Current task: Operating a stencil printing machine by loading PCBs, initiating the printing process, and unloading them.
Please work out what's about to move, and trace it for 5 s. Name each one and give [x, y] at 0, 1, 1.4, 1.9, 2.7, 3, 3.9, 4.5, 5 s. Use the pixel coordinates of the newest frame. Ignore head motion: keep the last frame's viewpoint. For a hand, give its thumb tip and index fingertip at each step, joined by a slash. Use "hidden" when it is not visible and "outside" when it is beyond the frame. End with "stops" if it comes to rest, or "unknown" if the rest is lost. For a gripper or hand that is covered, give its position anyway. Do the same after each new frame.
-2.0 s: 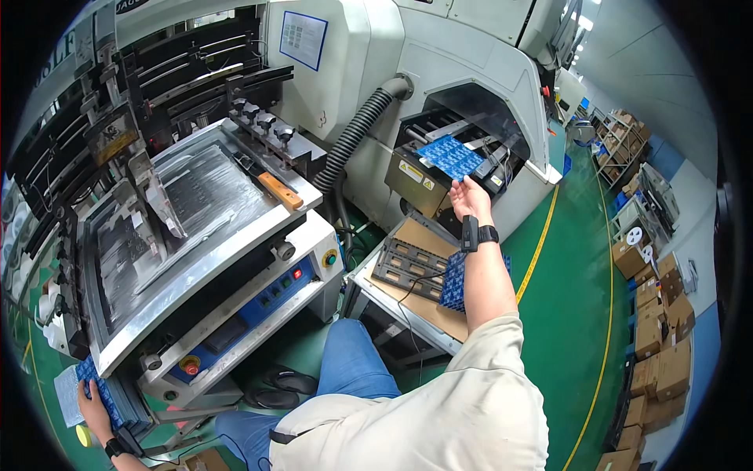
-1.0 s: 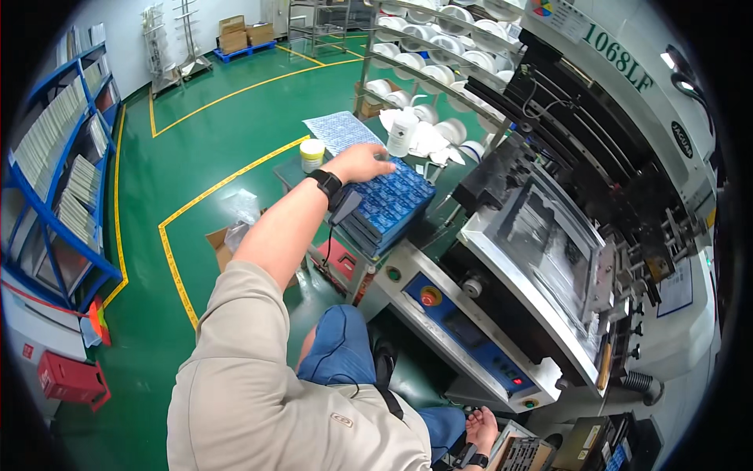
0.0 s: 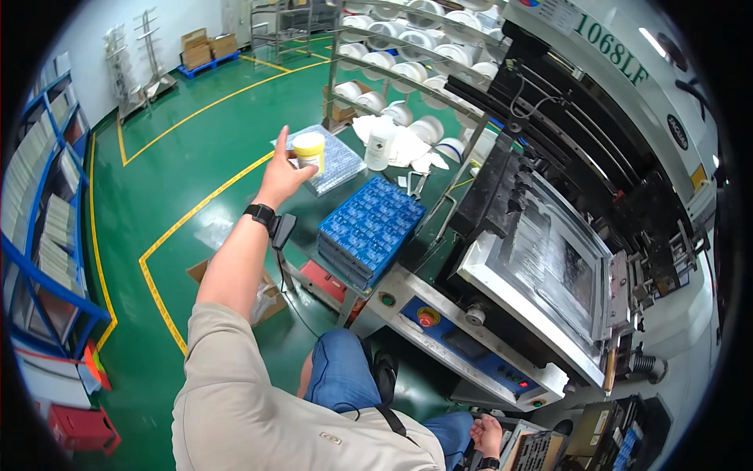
small jar with yellow lid: [308, 153] [386, 177] stops
bubble-wrapped pack of boards: [332, 160] [332, 160] [332, 160] [320, 173] [309, 188] [296, 208] [288, 217] [297, 202] [297, 202]
left hand: [314, 169]/[283, 129] [370, 176]/[383, 151] [311, 149]/[299, 128] [299, 161]/[282, 161] [268, 182]/[262, 189] [258, 215]/[256, 218] [264, 213]/[270, 208] [268, 253]/[266, 253] [438, 294]/[437, 284]

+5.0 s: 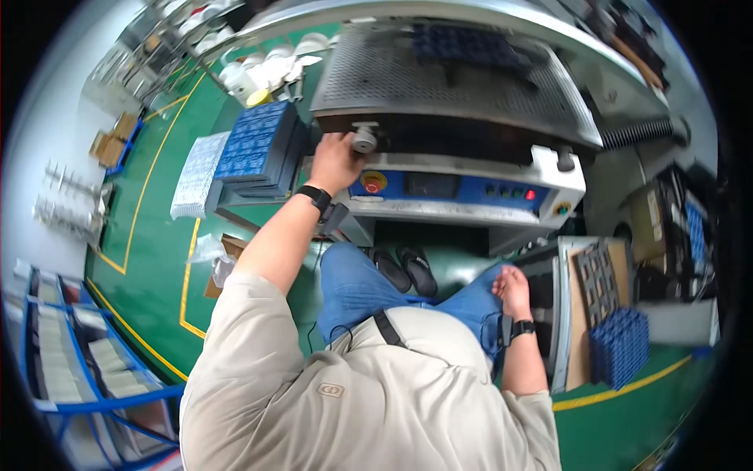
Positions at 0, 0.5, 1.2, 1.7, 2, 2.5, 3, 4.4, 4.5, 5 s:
black smartphone: hidden hidden hidden [334, 153] [326, 166] [459, 238] [554, 261] [490, 252] [482, 249] [475, 240]
left hand: [366, 154]/[358, 146] [362, 162]/[342, 151] [367, 135]/[350, 120] [350, 160]/[326, 137] [342, 178]/[318, 159] [429, 278]/[428, 237] [488, 327]/[505, 262] [477, 317]/[466, 220] [476, 303]/[455, 211] [471, 284]/[449, 204]
right hand: [504, 269]/[501, 269] [514, 270]/[509, 266] [518, 276]/[513, 271] [518, 269]/[511, 265] [516, 272]/[510, 268] [450, 298]/[437, 226] [575, 313]/[521, 227] [471, 302]/[466, 226] [460, 297]/[469, 223] [447, 289]/[456, 222]

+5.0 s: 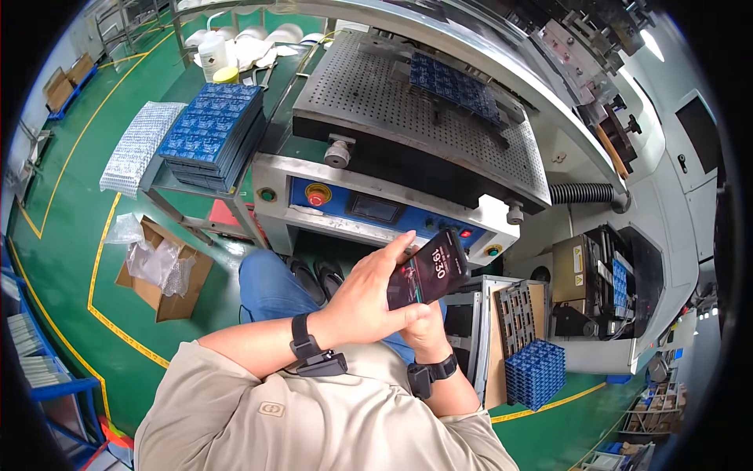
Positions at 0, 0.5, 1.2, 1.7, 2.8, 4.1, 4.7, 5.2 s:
black smartphone: [427, 273] [385, 273] [288, 179] hidden hidden hidden hidden hidden
blue circuit board panel: [454, 88] [454, 88] [454, 88] [454, 88] [453, 103] [588, 207] [493, 211] [533, 223]
blue circuit board panel: [209, 121] [209, 121] [209, 121] [209, 121] [209, 121] [209, 121] [199, 121] [187, 102]
left hand: [419, 314]/[408, 236] [377, 328]/[378, 249] [297, 211]/[284, 168] [316, 151]/[308, 132] [222, 128]/[207, 102] [222, 136]/[210, 101] [162, 145]/[149, 124] [161, 139]/[150, 131]
right hand: [398, 317]/[405, 252] [374, 313]/[369, 256] [383, 320]/[377, 291] [427, 323]/[424, 305] [496, 128]/[499, 134] [602, 238]/[597, 237] [521, 229]/[517, 226] [552, 195]/[555, 185]

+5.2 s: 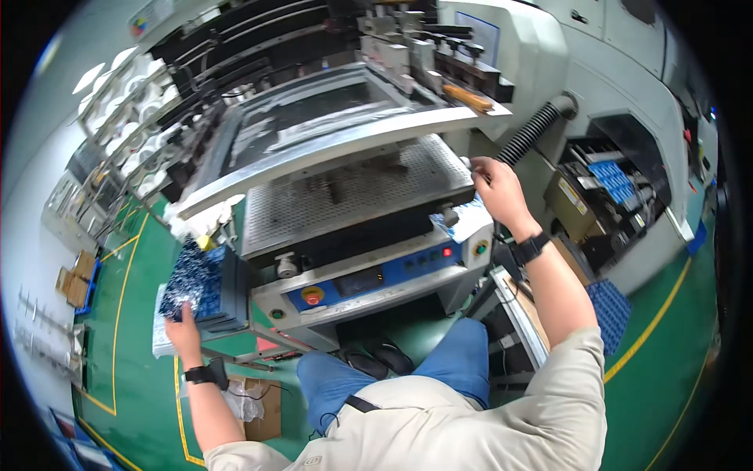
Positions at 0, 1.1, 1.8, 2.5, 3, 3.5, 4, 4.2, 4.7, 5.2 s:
blue circuit board panel: [186, 278] [361, 161] [345, 168] [347, 168] stops
left hand: [184, 308]/[173, 305] [316, 152]/[312, 152] [311, 183]/[307, 182] [312, 185]/[310, 181] unknown
right hand: [477, 174]/[476, 162] [401, 162]/[393, 151] [396, 166]/[390, 160] stops

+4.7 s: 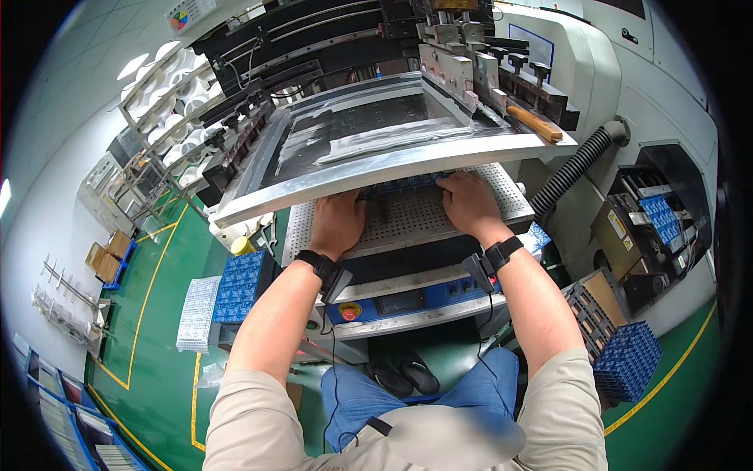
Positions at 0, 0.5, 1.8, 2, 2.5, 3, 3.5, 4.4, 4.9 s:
blue circuit board panel: [402, 185] [402, 184] [406, 185] [403, 182] [406, 183] [425, 162] [420, 160] [404, 170] [395, 166]
left hand: [362, 203]/[364, 186] [359, 199]/[364, 188] [369, 202]/[380, 193] [371, 207]/[373, 192] [245, 266]/[230, 253] [246, 266]/[230, 256] [228, 236]/[230, 237] [245, 235]/[247, 249] [236, 250]/[237, 239]

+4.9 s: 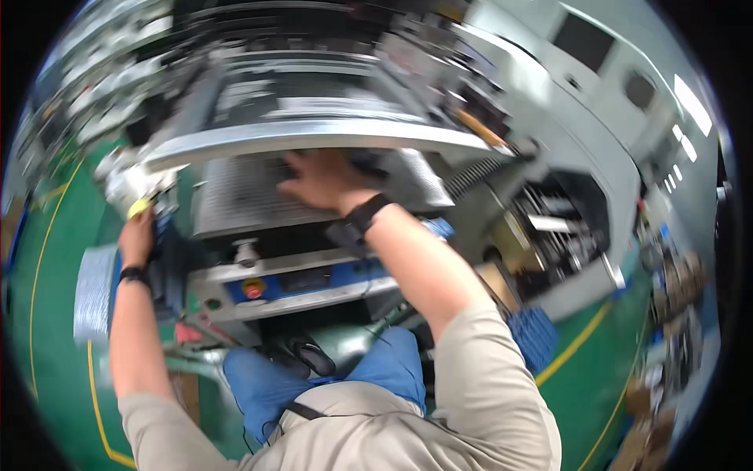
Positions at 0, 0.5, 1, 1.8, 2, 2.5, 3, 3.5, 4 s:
blue circuit board panel: [434, 230] [434, 230] [434, 230] [426, 235] [433, 236] [509, 247] [551, 243] [553, 238] [552, 233]
left hand: [149, 216]/[150, 204] [142, 206]/[143, 194] [129, 225]/[122, 222] [124, 257]/[115, 246] [123, 258]/[115, 247] [123, 241]/[113, 234] unknown
right hand: [286, 185]/[290, 152] [417, 307]/[421, 292] [411, 282]/[427, 266] [418, 254]/[414, 254] [425, 257]/[421, 258] [494, 291]/[489, 289] [534, 298]/[532, 291] [537, 299]/[539, 289] [534, 299]/[538, 288]

